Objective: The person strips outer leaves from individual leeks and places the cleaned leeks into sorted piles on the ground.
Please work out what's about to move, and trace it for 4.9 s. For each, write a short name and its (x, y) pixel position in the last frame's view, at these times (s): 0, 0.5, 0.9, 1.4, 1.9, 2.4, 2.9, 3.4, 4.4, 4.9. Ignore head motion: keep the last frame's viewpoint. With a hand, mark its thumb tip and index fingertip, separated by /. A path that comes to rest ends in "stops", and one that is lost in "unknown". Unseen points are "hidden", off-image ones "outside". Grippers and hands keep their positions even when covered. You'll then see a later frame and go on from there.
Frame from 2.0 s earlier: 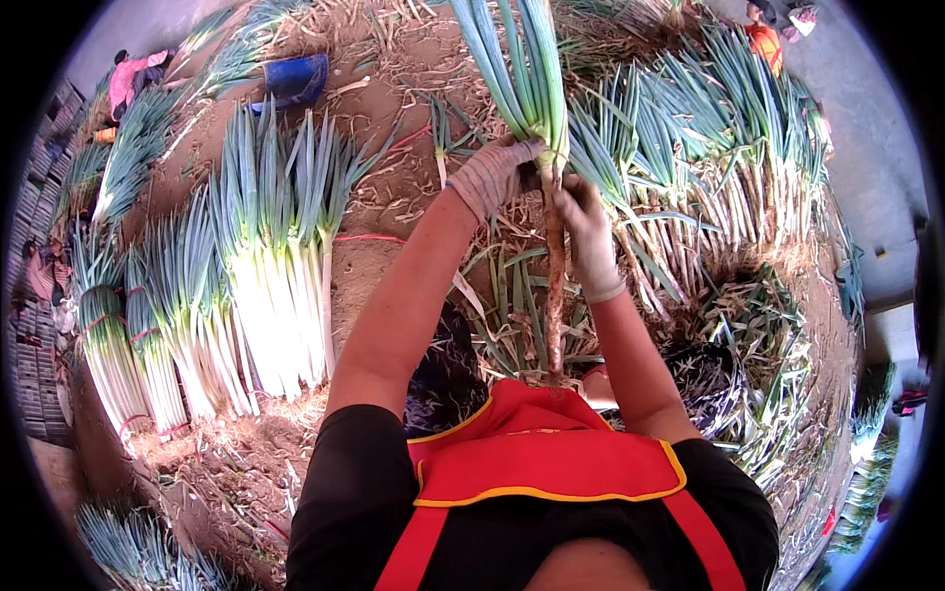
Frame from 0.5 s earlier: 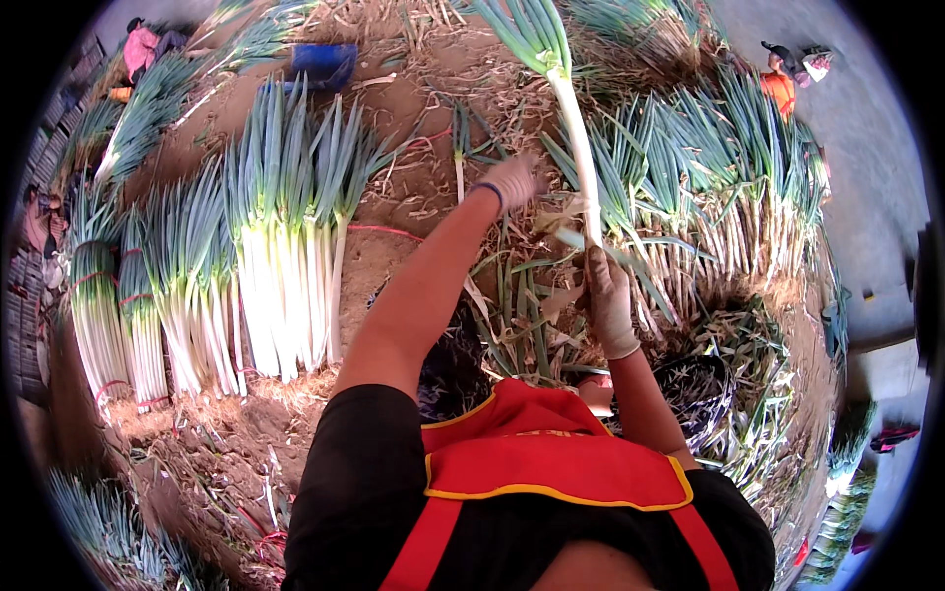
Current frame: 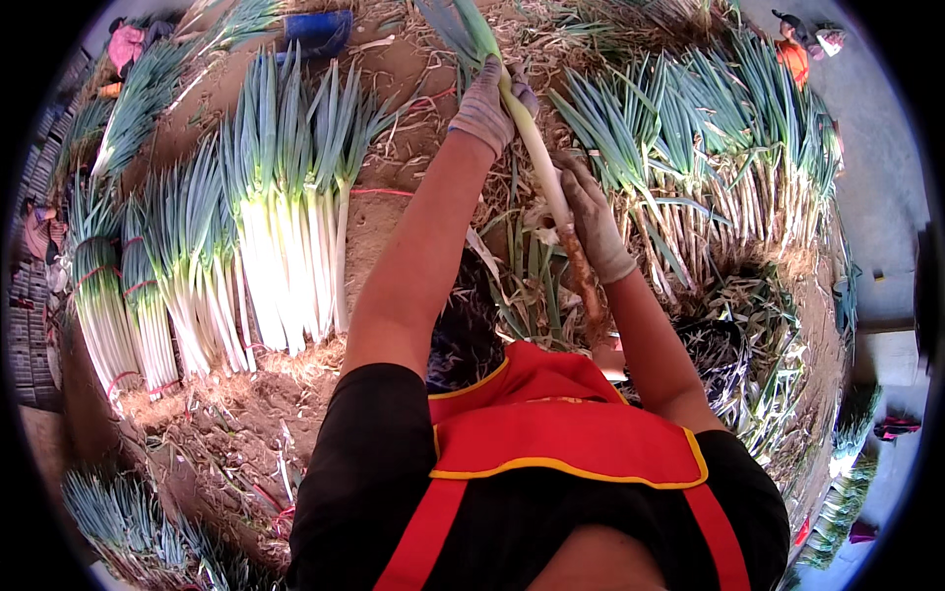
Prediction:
leek with green leaves: (532, 140) (470, 150) (498, 120) (467, 119) (536, 132) (481, 110) (523, 113) (519, 117) (510, 113) (457, 92)
left hand: (492, 55)/(519, 67) (412, 51)/(428, 58) (448, 48)/(460, 55) (426, 52)/(450, 58) (523, 70)/(543, 71) (455, 49)/(470, 56) (488, 49)/(517, 58) (476, 43)/(522, 56) (496, 55)/(504, 67) (466, 67)/(465, 72)
right hand: (576, 178)/(566, 163) (569, 326)/(570, 323) (560, 259)/(561, 236) (549, 280)/(540, 268) (535, 93)/(540, 83) (585, 259)/(594, 254) (538, 136)/(531, 143) (525, 185)/(511, 185) (574, 216)/(550, 243) (564, 313)/(554, 297)

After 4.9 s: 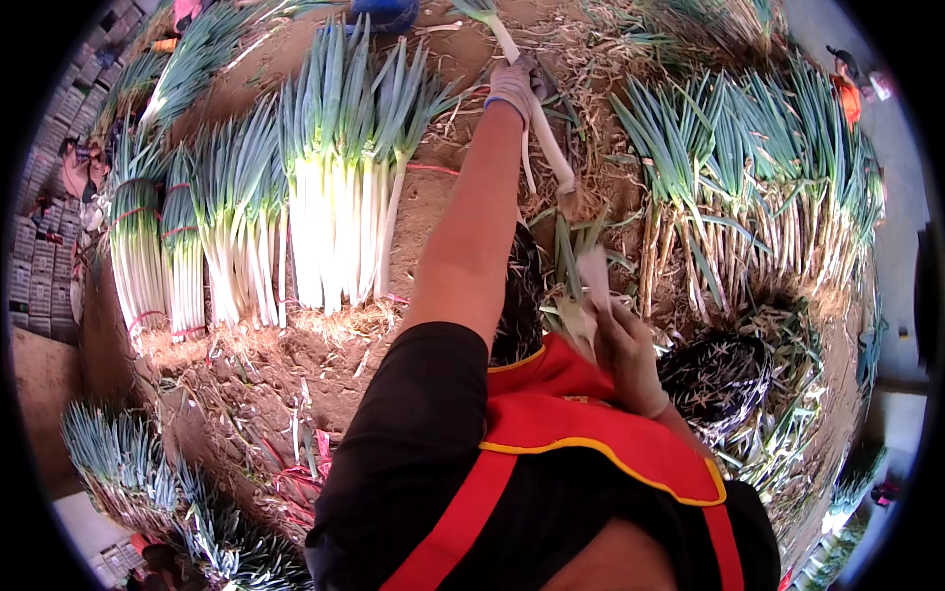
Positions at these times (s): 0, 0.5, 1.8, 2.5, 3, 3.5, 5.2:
leek with green leaves: (524, 81) (473, 58) hidden hidden hidden hidden hidden
leek with green leaves: hidden hidden (650, 242) (659, 201) (561, 130) (585, 69) (585, 121)
left hand: (535, 59)/(533, 64) (488, 52)/(486, 53) (613, 134)/(610, 124) (600, 132)/(598, 129) (585, 150)/(584, 156) (607, 124)/(612, 112) (571, 81)/(573, 65)
right hand: (606, 304)/(598, 288) (584, 330)/(581, 321) (635, 294)/(643, 296) (648, 236)/(646, 234) (627, 246)/(613, 238) (633, 218)/(619, 207) (622, 245)/(608, 247)

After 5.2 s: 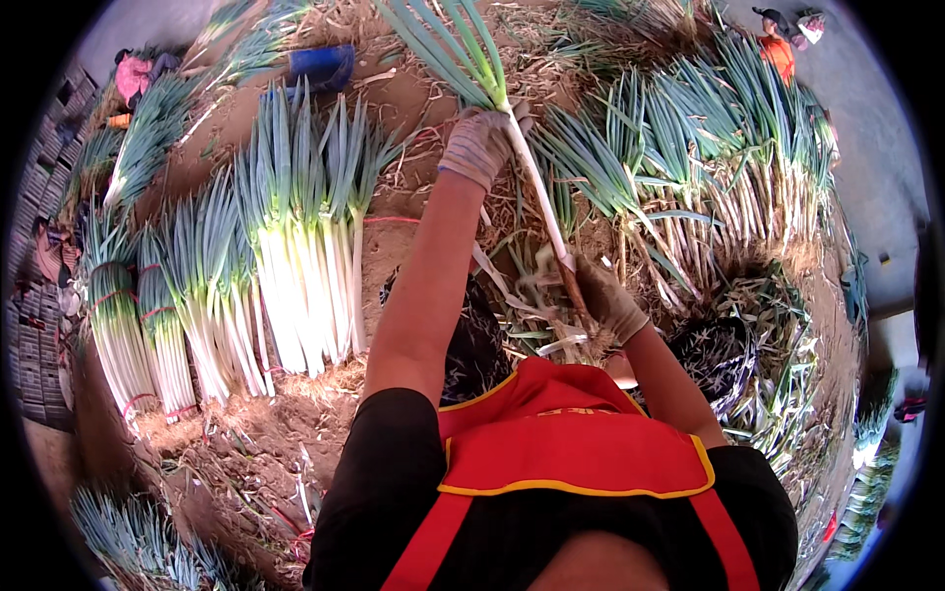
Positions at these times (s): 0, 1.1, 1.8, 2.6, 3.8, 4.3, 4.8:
leek with green leaves: (521, 148) (528, 105) (531, 121) (483, 122) (447, 76) (291, 199) (294, 257)
left hand: (502, 113)/(502, 96) (527, 113)/(534, 116) (537, 109)/(554, 113) (481, 84)/(482, 85) (462, 83)/(456, 76) (303, 220)/(297, 214) (313, 273)/(301, 272)
right hand: (580, 259)/(567, 264) (579, 212)/(558, 227) (547, 196)/(523, 211) (537, 229)/(537, 203) (551, 332)/(547, 331) (573, 348)/(571, 348) (572, 352)/(573, 353)

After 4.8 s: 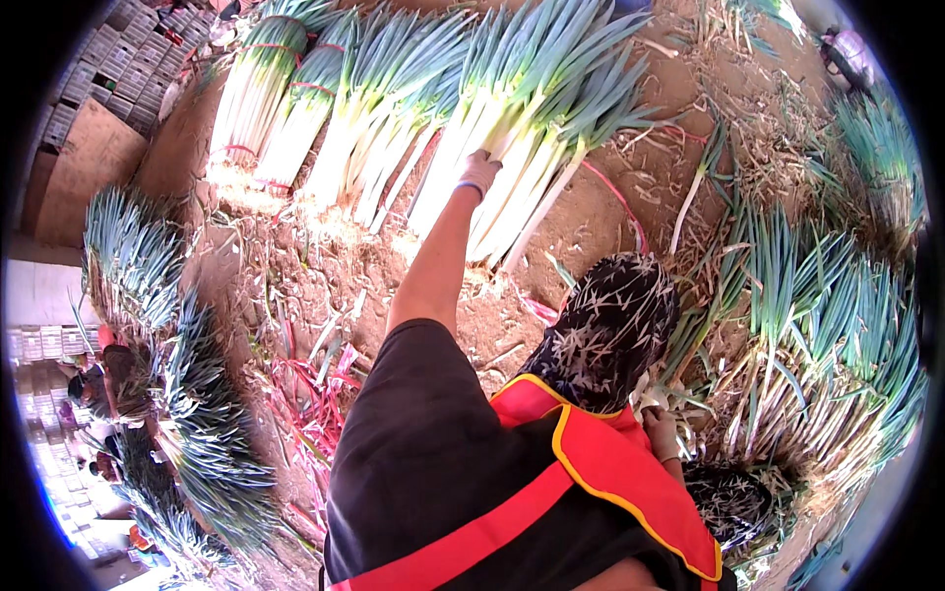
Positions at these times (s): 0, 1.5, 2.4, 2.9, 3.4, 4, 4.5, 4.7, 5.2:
leek with green leaves: hidden (744, 300) (785, 288) (788, 262) (804, 274) (795, 270) (791, 274) (797, 273) (765, 235)
left hand: (502, 163)/(489, 153) (783, 237)/(780, 233) (813, 249)/(814, 246) (806, 224)/(810, 217) (781, 307)/(782, 298) (815, 235)/(817, 235) (815, 244)/(817, 242) (817, 233)/(818, 240) (790, 162)/(796, 180)
right hand: (647, 410)/(645, 410) (722, 348)/(713, 349) (787, 309)/(789, 309) (739, 362)/(733, 351) (781, 370)/(748, 368) (766, 346)/(752, 344) (795, 281)/(781, 265) (801, 280)/(795, 267) (681, 352)/(682, 352)

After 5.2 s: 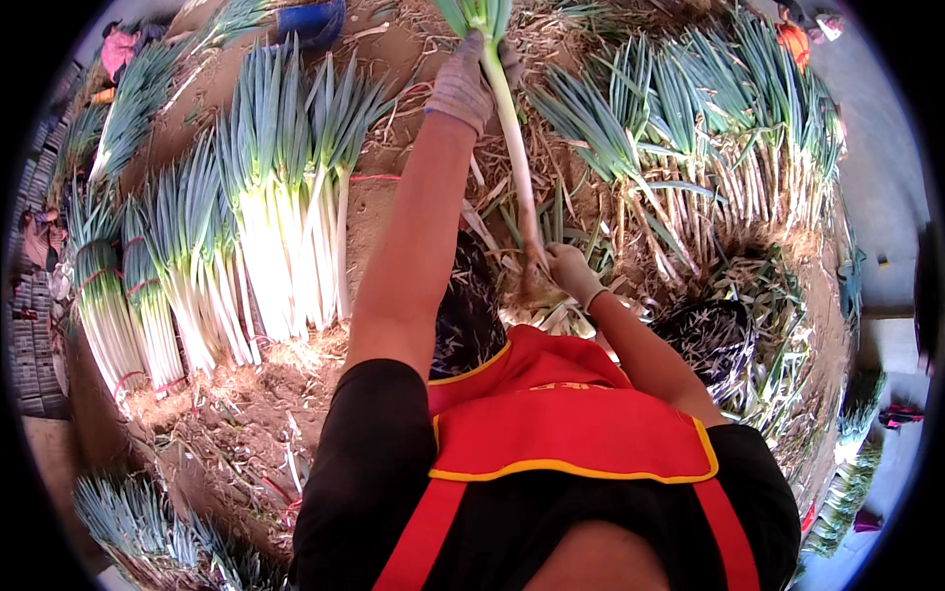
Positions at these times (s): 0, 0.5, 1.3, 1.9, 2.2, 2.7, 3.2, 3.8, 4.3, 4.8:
leek with green leaves: (505, 106) (487, 115) (507, 103) (488, 75) (442, 59) (205, 176) (200, 236) hidden hidden hidden
leek with green leaves: hidden hidden hidden hidden hidden hidden hidden hidden (685, 184) (637, 201)
left hand: (472, 31)/(496, 38) (417, 33)/(445, 31) (482, 45)/(488, 59) (485, 49)/(492, 61) (437, 36)/(448, 47) (215, 173)/(219, 164) (209, 239)/(205, 222) (281, 242)/(277, 239) (357, 107)/(353, 84) (577, 167)/(576, 157)
right hand: (542, 254)/(545, 253) (573, 229)/(555, 217) (567, 243)/(562, 226) (543, 206)/(541, 210) (561, 302)/(570, 315) (562, 309)/(571, 310) (554, 318)/(562, 314) (565, 320)/(571, 320) (713, 202)/(714, 193) (659, 246)/(664, 241)

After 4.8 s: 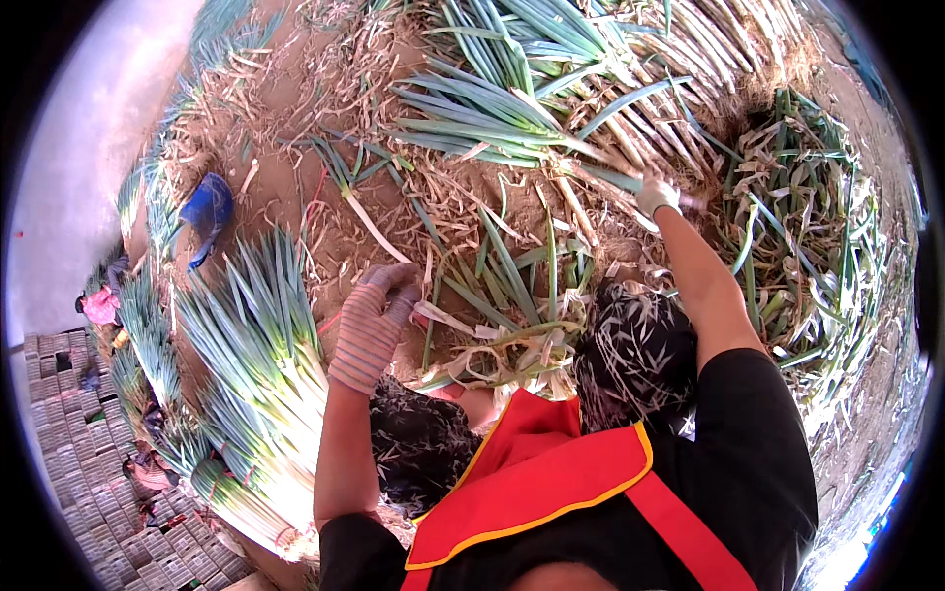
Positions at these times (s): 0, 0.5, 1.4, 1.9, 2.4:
leek with green leaves: (591, 152) (533, 148) (345, 291) (362, 275) (311, 268)
left hand: (416, 293)/(413, 273) (434, 248)/(436, 232) (282, 289)/(285, 255) (285, 265)/(289, 240) (285, 284)/(291, 253)
right hand: (645, 190)/(650, 177) (550, 185)/(565, 194) (310, 313)/(306, 278) (396, 352)/(407, 339) (423, 317)/(402, 307)

